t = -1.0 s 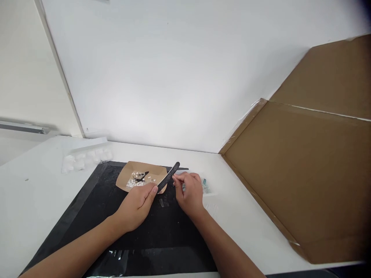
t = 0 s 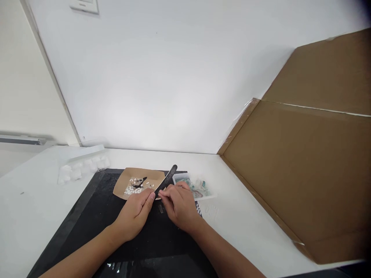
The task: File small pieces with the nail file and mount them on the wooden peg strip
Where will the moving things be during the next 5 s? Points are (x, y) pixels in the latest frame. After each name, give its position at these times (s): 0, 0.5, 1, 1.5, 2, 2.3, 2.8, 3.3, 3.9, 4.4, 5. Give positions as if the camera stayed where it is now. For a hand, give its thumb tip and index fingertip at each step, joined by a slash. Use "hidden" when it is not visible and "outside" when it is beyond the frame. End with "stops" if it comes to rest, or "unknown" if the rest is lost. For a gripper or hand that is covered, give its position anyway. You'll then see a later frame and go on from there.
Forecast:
tiny white piece: (159, 192) (169, 185) hidden hidden hidden hidden hidden hidden hidden (170, 184) (170, 183)
left hand: (155, 193)/(150, 207) (155, 195)/(154, 207) (152, 192)/(149, 204) (153, 192)/(149, 205) (156, 195)/(155, 204) (157, 197)/(155, 207) (158, 198)/(156, 207) (158, 200)/(158, 207) (158, 197)/(157, 206) (154, 191)/(153, 202) (154, 189)/(154, 199)
right hand: (162, 193)/(162, 196) (171, 186)/(171, 188) (210, 163)/(210, 170) (202, 164)/(200, 170) (167, 190)/(176, 185) (170, 183)/(177, 191) (163, 192)/(173, 193) (161, 195)/(169, 195) (164, 189)/(169, 191) (173, 184)/(173, 190) (172, 184)/(172, 185)

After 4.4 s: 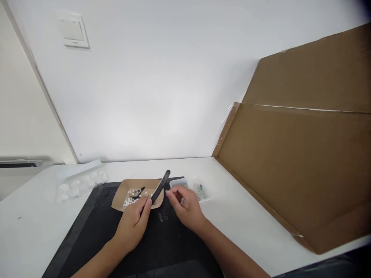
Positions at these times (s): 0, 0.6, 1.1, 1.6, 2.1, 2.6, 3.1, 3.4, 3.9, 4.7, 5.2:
black curved nail file: (159, 188) (156, 187) (162, 191) stops
left hand: (151, 200)/(151, 212) (150, 199)/(152, 209) (154, 204)/(154, 214) (154, 204)/(156, 214) (155, 205)/(156, 216) (155, 206)/(155, 217) (155, 206)/(153, 217) (156, 207)/(154, 217) (156, 204)/(158, 214) stops

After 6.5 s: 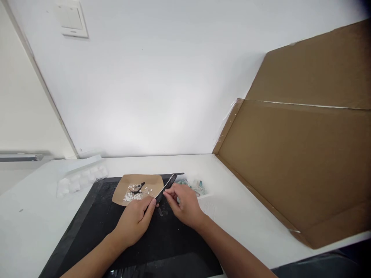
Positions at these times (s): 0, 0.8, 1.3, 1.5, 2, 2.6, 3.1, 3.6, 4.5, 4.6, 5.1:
tiny white piece: (164, 192) (171, 183) (175, 180) (163, 192) (165, 190) (162, 195) (166, 190) (171, 184) (175, 181) stops
right hand: (167, 192)/(168, 195) (172, 185)/(173, 190) (177, 182)/(177, 187) (166, 193)/(168, 198) (168, 191)/(169, 195) (164, 196)/(166, 200) (169, 190)/(171, 196) (173, 185)/(174, 190) (177, 182)/(179, 187) stops

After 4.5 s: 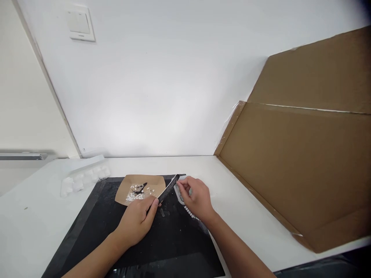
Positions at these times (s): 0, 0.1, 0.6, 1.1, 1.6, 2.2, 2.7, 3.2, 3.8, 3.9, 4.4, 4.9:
tiny white piece: (177, 181) (179, 180) (179, 180) (171, 188) (165, 195) (169, 190) (161, 200) (162, 200) (166, 194) (173, 188) (167, 196) (162, 202)
right hand: (179, 183)/(181, 188) (181, 182)/(182, 187) (181, 182)/(182, 186) (173, 189)/(175, 194) (168, 195)/(170, 199) (171, 191)/(173, 197) (163, 201)/(167, 206) (164, 200)/(168, 204) (168, 196)/(170, 198) (174, 189)/(176, 191) (169, 196)/(172, 198) (165, 204)/(168, 205)

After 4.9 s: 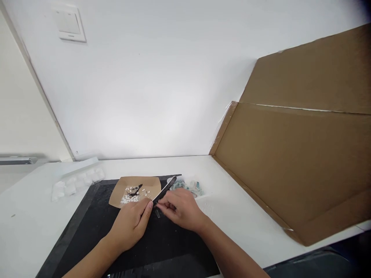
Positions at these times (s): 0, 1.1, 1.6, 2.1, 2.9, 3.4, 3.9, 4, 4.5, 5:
tiny white piece: (157, 204) (157, 203) (160, 199) (172, 184) (155, 202) (162, 195) (168, 186) (160, 196) (165, 192) (168, 189)
right hand: (160, 205)/(163, 206) (159, 203)/(163, 206) (162, 198)/(166, 203) (174, 186)/(174, 190) (158, 204)/(161, 208) (165, 195)/(166, 199) (171, 187)/(172, 192) (163, 197)/(165, 200) (167, 192)/(169, 195) (170, 190)/(172, 192)

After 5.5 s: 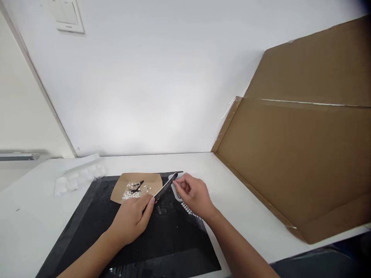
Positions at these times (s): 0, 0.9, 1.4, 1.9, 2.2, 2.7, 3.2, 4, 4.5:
black curved nail file: (165, 188) (165, 187) (165, 187) (163, 186) (164, 186) (165, 187) (148, 172) (152, 174) (154, 177)
tiny white piece: (174, 181) (177, 178) (170, 183) (171, 182) (158, 195) (159, 193) hidden hidden hidden
left hand: (153, 200)/(151, 211) (153, 199)/(149, 211) (154, 199)/(149, 210) (153, 198)/(150, 208) (152, 199)/(149, 209) (153, 199)/(149, 210) (141, 185)/(142, 187) (139, 185)/(144, 189) (146, 189)/(145, 193)
right hand: (175, 183)/(177, 186) (177, 180)/(179, 183) (173, 184)/(175, 187) (173, 183)/(174, 186) (161, 195)/(164, 198) (163, 193)/(164, 196) (180, 175)/(183, 170) (178, 179)/(175, 174) (183, 172)/(182, 172)

